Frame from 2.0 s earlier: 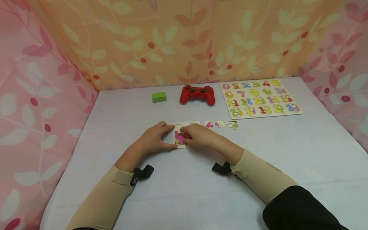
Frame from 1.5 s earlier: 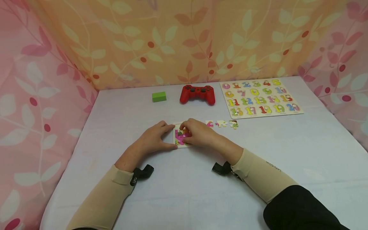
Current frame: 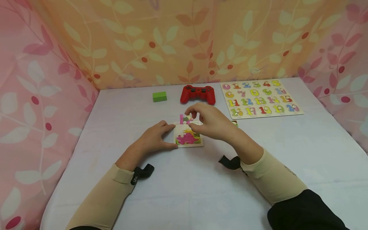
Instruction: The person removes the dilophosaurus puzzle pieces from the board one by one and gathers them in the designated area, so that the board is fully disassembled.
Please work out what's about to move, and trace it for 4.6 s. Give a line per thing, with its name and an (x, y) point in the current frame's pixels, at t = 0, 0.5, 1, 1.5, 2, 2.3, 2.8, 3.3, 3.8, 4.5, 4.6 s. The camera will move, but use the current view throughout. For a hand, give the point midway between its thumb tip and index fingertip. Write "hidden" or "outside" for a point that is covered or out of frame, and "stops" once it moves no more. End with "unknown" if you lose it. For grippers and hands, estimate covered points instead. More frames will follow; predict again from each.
pink and green jigsaw edge piece: (185, 119) (200, 112) (210, 114) (211, 125) (209, 132) stops
right hand: (187, 121) (202, 114) (212, 116) (216, 125) (212, 133) (212, 134) (214, 129) (215, 119) (203, 115) (187, 127) (186, 128)

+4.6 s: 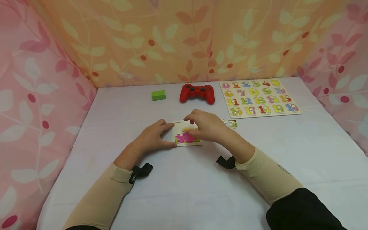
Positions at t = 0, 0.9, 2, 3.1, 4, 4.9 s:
pink and yellow jigsaw piece: (186, 133) (186, 133) (185, 130) (208, 114) (221, 125) (221, 132)
right hand: (186, 128) (185, 132) (185, 128) (210, 113) (223, 124) (223, 131)

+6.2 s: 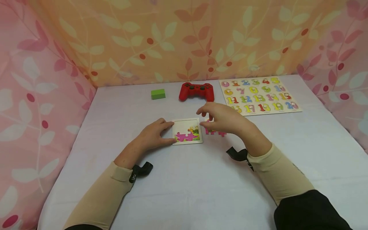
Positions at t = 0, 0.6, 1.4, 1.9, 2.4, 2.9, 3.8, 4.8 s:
yellow and green jigsaw piece: (194, 131) (194, 131) (194, 130) (193, 129) (199, 117) (207, 111) (231, 124) (234, 130)
right hand: (199, 121) (199, 135) (195, 130) (195, 128) (201, 118) (211, 111) (235, 125) (237, 132)

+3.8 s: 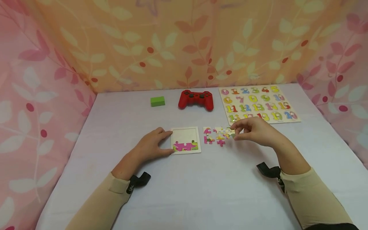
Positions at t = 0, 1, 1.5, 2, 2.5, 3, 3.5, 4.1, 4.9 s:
yellow and green jigsaw piece: (229, 134) (233, 139) stops
right hand: (233, 135) (236, 141) (238, 132) (226, 122) (189, 132) (176, 149) (176, 148) (176, 148) (178, 143)

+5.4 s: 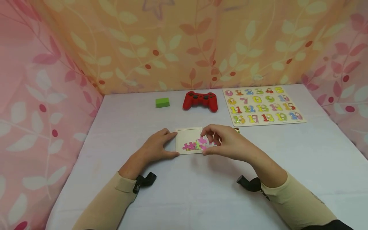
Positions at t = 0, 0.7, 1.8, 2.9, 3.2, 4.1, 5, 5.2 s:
pink and lime jigsaw corner piece: (201, 144) (215, 154) stops
mostly pink jigsaw piece: (190, 147) (190, 147) (190, 147) (190, 147) (190, 147) (190, 146) (190, 143) (192, 138)
right hand: (201, 146) (216, 155) (219, 147) (190, 147) (186, 149) (190, 150) (189, 145) (192, 141)

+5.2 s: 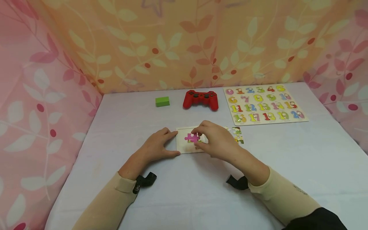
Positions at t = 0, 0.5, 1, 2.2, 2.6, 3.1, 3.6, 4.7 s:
mostly pink jigsaw piece: (192, 138) (209, 128) (226, 133) (227, 151) (228, 152) (228, 153) (228, 153) hidden
right hand: (193, 141) (211, 130) (230, 135) (230, 154) (232, 153) (232, 129) (203, 134) (198, 145)

